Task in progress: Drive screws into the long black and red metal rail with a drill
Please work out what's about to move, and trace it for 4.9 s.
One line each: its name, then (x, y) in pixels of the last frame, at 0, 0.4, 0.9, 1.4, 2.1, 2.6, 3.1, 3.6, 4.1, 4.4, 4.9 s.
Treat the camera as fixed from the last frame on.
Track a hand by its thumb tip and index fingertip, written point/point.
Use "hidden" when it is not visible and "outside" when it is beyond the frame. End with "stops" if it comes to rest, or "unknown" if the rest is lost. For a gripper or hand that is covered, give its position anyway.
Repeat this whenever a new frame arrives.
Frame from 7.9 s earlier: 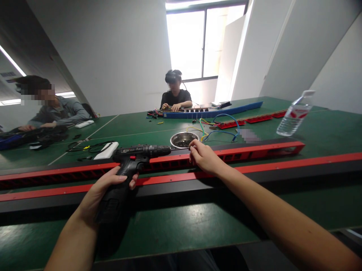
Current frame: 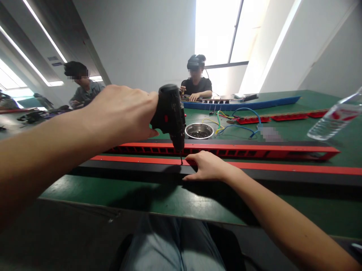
black cordless drill: (167, 113) (169, 113) (167, 113) (159, 117) (145, 141) (153, 150) (153, 151) (150, 150) (148, 147) stops
left hand: (168, 132)/(158, 113) (165, 125)/(154, 109) (164, 126)/(153, 109) (153, 135)/(150, 123) (152, 144)/(149, 145) (158, 154)/(157, 153) (157, 156)/(157, 154) (156, 153)/(156, 151) (154, 151)/(154, 151) (152, 149)/(153, 148) (151, 150)/(152, 148)
right hand: (185, 181)/(190, 167) (184, 180)/(190, 169) (185, 180)/(190, 167) (186, 181)/(192, 168) (215, 182)/(211, 164) (236, 182)/(228, 165) (218, 142)/(219, 155) (207, 134)/(211, 147) (202, 129)/(205, 133) (200, 132)/(200, 132) (196, 137)/(201, 133)

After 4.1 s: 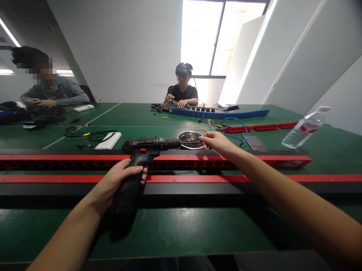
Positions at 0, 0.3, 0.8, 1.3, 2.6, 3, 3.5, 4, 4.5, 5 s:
left hand: (144, 168)/(144, 167) (142, 166)/(143, 164) (141, 168)/(142, 164) (142, 168)/(143, 165) (144, 172)/(144, 167) (144, 173)/(145, 167) (143, 174)/(144, 168) stops
right hand: (197, 139)/(201, 143) (192, 141)/(192, 140) (189, 147)/(192, 142) (192, 144)/(194, 143) (201, 151)/(199, 156) (205, 146)/(201, 154) (205, 147)/(202, 154) (204, 146)/(201, 155) (204, 147)/(201, 156) (204, 148)/(203, 158)

